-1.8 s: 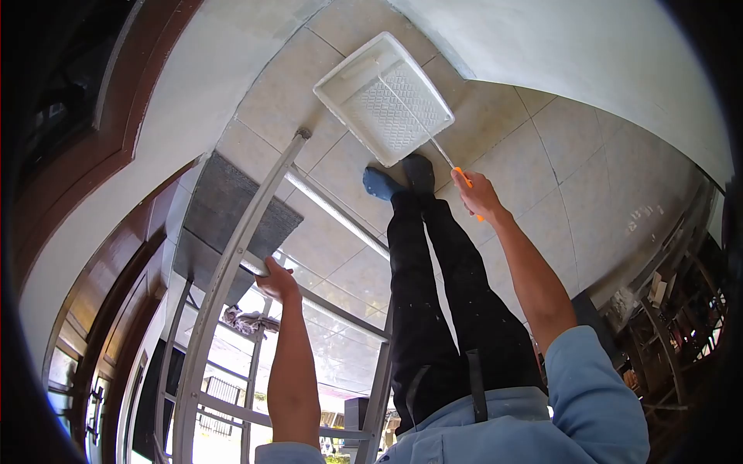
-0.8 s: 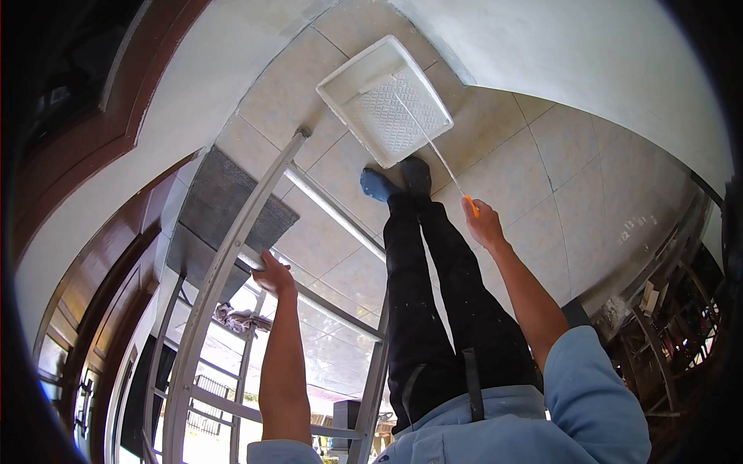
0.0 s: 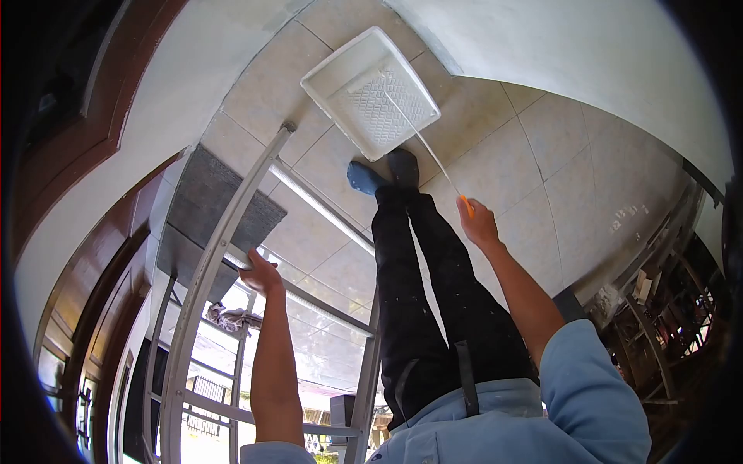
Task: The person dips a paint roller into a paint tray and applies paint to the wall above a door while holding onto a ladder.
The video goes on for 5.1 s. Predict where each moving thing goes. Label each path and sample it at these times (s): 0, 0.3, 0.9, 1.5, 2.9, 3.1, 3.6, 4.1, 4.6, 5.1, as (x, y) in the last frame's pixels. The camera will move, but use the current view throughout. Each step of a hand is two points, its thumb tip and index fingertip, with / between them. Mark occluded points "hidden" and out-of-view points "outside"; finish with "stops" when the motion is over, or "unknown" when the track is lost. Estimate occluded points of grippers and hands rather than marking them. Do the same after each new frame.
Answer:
long paint roller with orange handle: (426, 146) (413, 126) (430, 153) (435, 162) (415, 145) (414, 148) (291, 169) (258, 176) stops
right hand: (459, 200)/(463, 208) (443, 173)/(447, 183) (466, 210)/(471, 218) (467, 218)/(471, 227) (448, 205)/(451, 219) (456, 227)/(459, 245) (340, 226)/(344, 243) (315, 256)/(322, 273) (319, 263)/(323, 278) (320, 267)/(325, 282)

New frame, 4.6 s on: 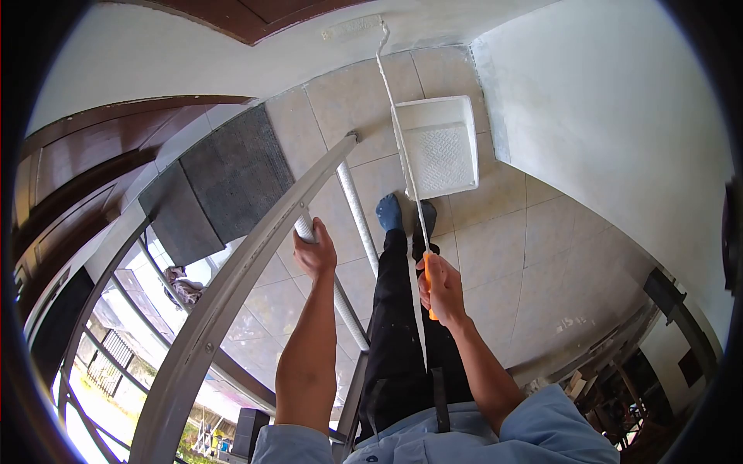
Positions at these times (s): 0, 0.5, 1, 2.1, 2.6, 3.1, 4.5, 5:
long paint roller with orange handle: (409, 167) (411, 169) (417, 172) (419, 173) (424, 169) (431, 171) (451, 166) (459, 167)
right hand: (432, 256)/(419, 271) (435, 258)/(421, 274) (443, 274)/(426, 288) (444, 275)/(429, 289) (452, 273)/(435, 288) (461, 276)/(445, 293) (482, 262)/(466, 279) (488, 261)/(472, 277)

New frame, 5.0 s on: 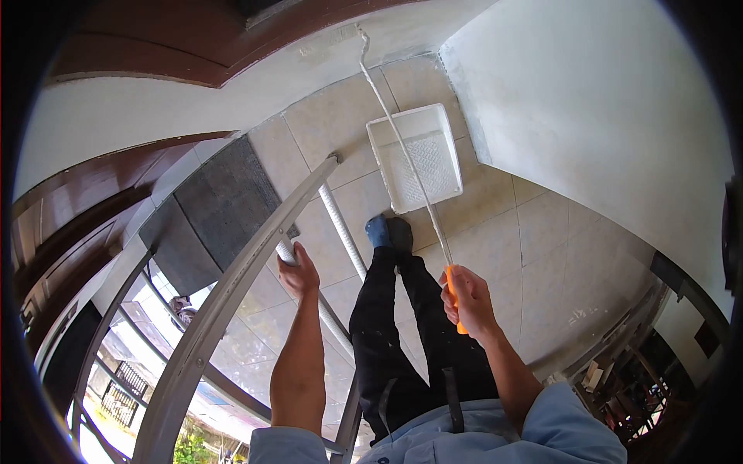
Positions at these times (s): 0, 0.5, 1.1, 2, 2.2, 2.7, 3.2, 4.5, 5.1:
long paint roller with orange handle: (418, 179) (423, 176) (425, 175) (433, 174) (433, 172) (436, 173) (428, 171) (410, 174) (418, 175)
right hand: (456, 267)/(443, 285) (461, 268)/(449, 287) (461, 267)/(450, 285) (467, 266)/(454, 284) (468, 260)/(455, 278) (470, 265)/(456, 283) (458, 251)/(447, 269) (432, 233)/(425, 252) (445, 256)/(438, 277)

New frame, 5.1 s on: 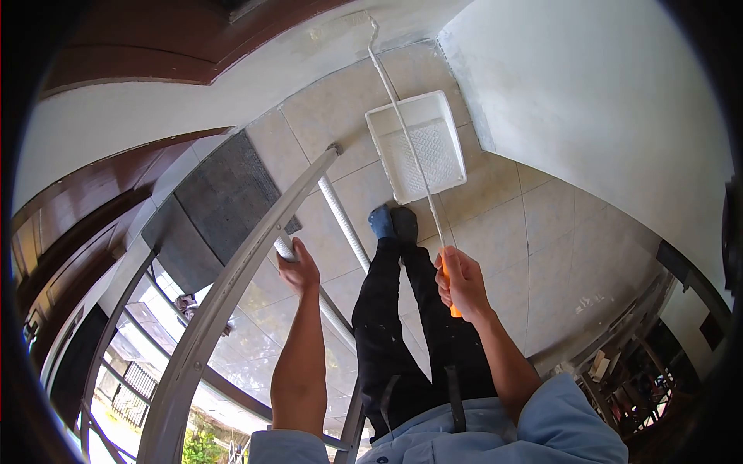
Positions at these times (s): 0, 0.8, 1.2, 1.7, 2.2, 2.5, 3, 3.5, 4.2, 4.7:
long paint roller with orange handle: (418, 164) (419, 162) (415, 159) (424, 155) (428, 153) (444, 152) (444, 152) (432, 152) (386, 165) (380, 164)
right hand: (448, 249)/(441, 271) (449, 240)/(446, 267) (446, 227)/(445, 252) (455, 215)/(455, 242) (457, 212)/(459, 239) (480, 232)/(480, 260) (476, 227)/(474, 255) (457, 212)/(456, 240) (416, 226)/(418, 252) (401, 217)/(404, 240)

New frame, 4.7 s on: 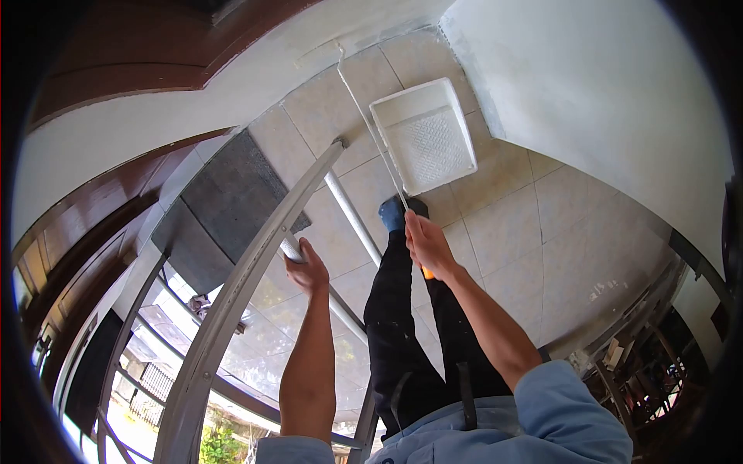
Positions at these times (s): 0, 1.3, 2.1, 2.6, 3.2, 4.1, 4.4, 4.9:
long paint roller with orange handle: (384, 159) (383, 145) (400, 147) (405, 146) (410, 147) (407, 141) (403, 144) (393, 135)
right hand: (409, 213)/(413, 237) (404, 185)/(408, 209) (433, 208)/(436, 232) (432, 200)/(435, 223) (438, 217)/(441, 239) (419, 190)/(424, 209) (419, 195)/(419, 218) (402, 181)/(408, 199)

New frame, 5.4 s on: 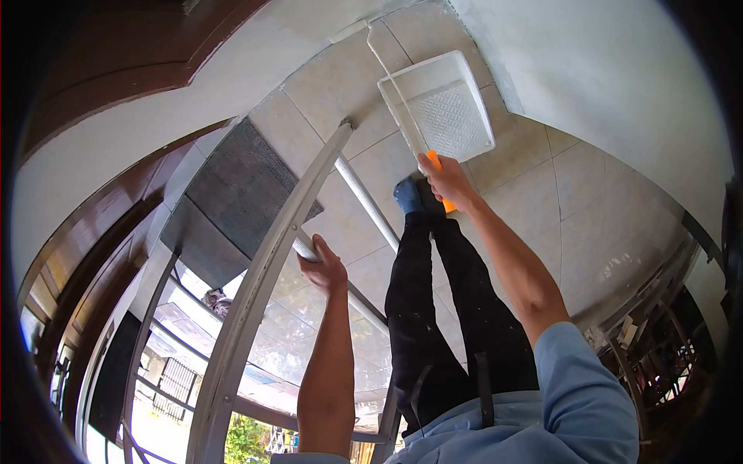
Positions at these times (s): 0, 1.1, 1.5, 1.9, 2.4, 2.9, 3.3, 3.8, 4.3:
long paint roller with orange handle: (407, 111) (403, 116) (395, 123) (392, 130) (392, 125) (399, 129) (414, 106) (432, 110) (424, 103)
right hand: (420, 156)/(428, 174) (414, 167)/(419, 185) (400, 176)/(407, 193) (401, 184)/(408, 201) (401, 177)/(408, 196) (406, 180)/(413, 201) (420, 146)/(424, 168) (434, 154)/(438, 176) (424, 142)/(434, 164)

